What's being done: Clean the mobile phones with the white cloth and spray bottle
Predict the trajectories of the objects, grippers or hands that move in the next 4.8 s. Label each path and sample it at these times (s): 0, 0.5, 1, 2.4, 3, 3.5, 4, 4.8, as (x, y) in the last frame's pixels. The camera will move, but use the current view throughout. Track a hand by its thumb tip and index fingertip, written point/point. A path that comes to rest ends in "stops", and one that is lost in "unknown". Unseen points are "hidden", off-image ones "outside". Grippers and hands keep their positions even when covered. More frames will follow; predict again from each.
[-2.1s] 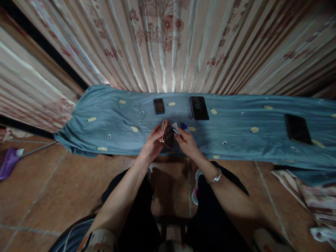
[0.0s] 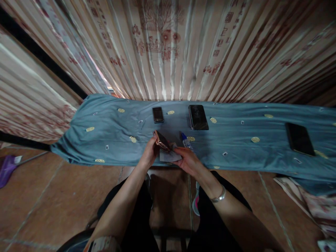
flip phone with checkered case and rose-gold edges: (162, 142) (164, 141) (163, 138) (162, 141) (169, 147) (166, 151) (163, 154) (161, 142)
white cloth: (170, 155) (172, 155) (173, 155) (172, 156) (174, 137) (164, 139) (164, 140) (167, 140)
left hand: (159, 133)/(163, 137) (171, 143)/(161, 130) (169, 143)/(160, 127) (154, 135)/(169, 133) (162, 140)/(171, 139) (167, 144)/(172, 136) (161, 141)/(164, 135) (154, 136)/(164, 134)
right hand: (172, 149)/(169, 149) (171, 148)/(171, 149) (172, 149)/(171, 149) (171, 149)/(169, 149) (176, 145)/(173, 133) (161, 155)/(163, 136) (156, 164)/(160, 141) (159, 163)/(164, 139)

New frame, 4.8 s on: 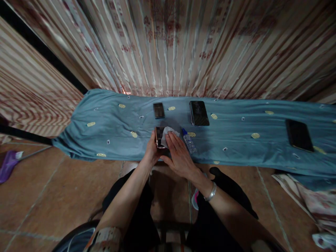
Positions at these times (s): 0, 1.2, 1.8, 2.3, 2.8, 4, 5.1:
flip phone with checkered case and rose-gold edges: (162, 137) (162, 138) (159, 137) (158, 135) (158, 135) (165, 145) (165, 141)
left hand: (155, 132)/(165, 129) (153, 131)/(161, 133) (151, 130)/(161, 129) (148, 129)/(157, 126) (148, 131)/(158, 129) (165, 138)/(166, 132) (159, 130)/(168, 130)
right hand: (160, 157)/(165, 134) (155, 163)/(157, 140) (157, 160)/(160, 138) (159, 159)/(163, 137) (156, 164)/(160, 140) (164, 150)/(165, 130) (170, 143)/(171, 128)

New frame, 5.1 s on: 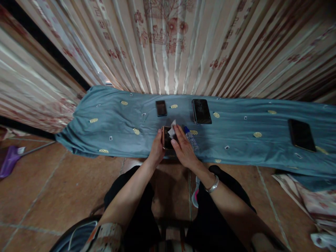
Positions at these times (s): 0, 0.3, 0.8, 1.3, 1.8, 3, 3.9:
flip phone with checkered case and rose-gold edges: (167, 138) (164, 136) (167, 141) (163, 132) (164, 134) (164, 135) (174, 138)
white cloth: (172, 130) (171, 131) (167, 129) (162, 135) (167, 136) (170, 134) (188, 132)
left hand: (162, 127)/(170, 127) (159, 129)/(168, 125) (164, 131)/(168, 127) (156, 128)/(164, 126) (157, 130)/(167, 127) (155, 129)/(169, 127) (164, 132)/(177, 132)
right hand: (172, 140)/(173, 125) (170, 142)/(170, 127) (171, 141)/(164, 128) (168, 147)/(158, 136) (175, 145)/(165, 133) (173, 144)/(167, 134) (188, 132)/(182, 124)

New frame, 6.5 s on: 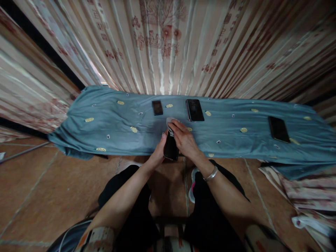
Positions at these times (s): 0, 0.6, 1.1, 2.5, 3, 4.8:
flip phone with checkered case and rose-gold edges: (171, 144) (170, 144) hidden (175, 143) (173, 139) (164, 129)
white cloth: (170, 125) (166, 127) (173, 127) (176, 127) (179, 127) (161, 138)
right hand: (174, 133)/(166, 124) (171, 135)/(162, 127) (177, 130)/(169, 120) (180, 129)/(172, 119) (181, 129)/(176, 118) (164, 146)/(153, 137)

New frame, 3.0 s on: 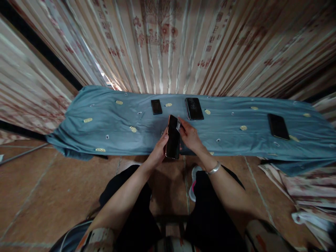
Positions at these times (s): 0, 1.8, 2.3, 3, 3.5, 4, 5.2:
flip phone with checkered case and rose-gold edges: (173, 138) (163, 128) (160, 128) (158, 128) (161, 129) (167, 132) hidden
white cloth: (178, 126) (160, 137) (159, 140) (162, 138) (166, 137) (171, 132) (167, 144)
left hand: (171, 132)/(171, 125) (154, 126)/(165, 127) (152, 127)/(166, 129) (150, 125)/(161, 126) (153, 124)/(164, 123) (160, 126)/(165, 119) unknown
right hand: (180, 128)/(175, 117) (163, 146)/(153, 136) (161, 151)/(150, 141) (166, 144)/(157, 138) (169, 141)/(161, 134) (173, 136)/(168, 127) (172, 146)/(162, 138)

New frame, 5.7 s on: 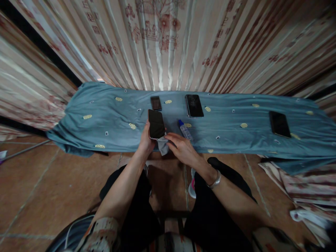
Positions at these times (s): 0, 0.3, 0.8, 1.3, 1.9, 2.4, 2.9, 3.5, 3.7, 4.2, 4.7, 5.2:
flip phone with checkered case and rose-gold edges: (156, 125) (158, 126) (160, 126) (160, 125) (162, 123) (170, 131) (175, 140) (176, 140) (175, 138) (171, 136) (170, 132) (170, 129)
white cloth: (163, 145) (162, 146) (160, 147) (159, 148) (161, 145) (168, 134) (177, 125) (184, 123) (187, 124) (185, 124) (184, 121) (183, 121)
left hand: (149, 119)/(158, 119) (152, 122)/(161, 122) (153, 123)/(161, 120) (150, 122)/(160, 115) (153, 123)/(162, 119) (163, 126)/(170, 122) (176, 135)/(175, 126) (179, 139)/(179, 128) (176, 138)/(177, 127) (168, 132)/(171, 124) (164, 127)/(173, 125) (164, 124)/(170, 120)
right hand: (167, 143)/(160, 138) (165, 142)/(159, 140) (161, 142)/(156, 141) (159, 142)/(154, 140) (159, 138)/(156, 137) (167, 129)/(163, 128) (178, 118)/(175, 117) (184, 114)/(183, 116) (185, 115)/(185, 119) (183, 117)/(183, 119) (183, 116)/(183, 119) (181, 116)/(180, 119)

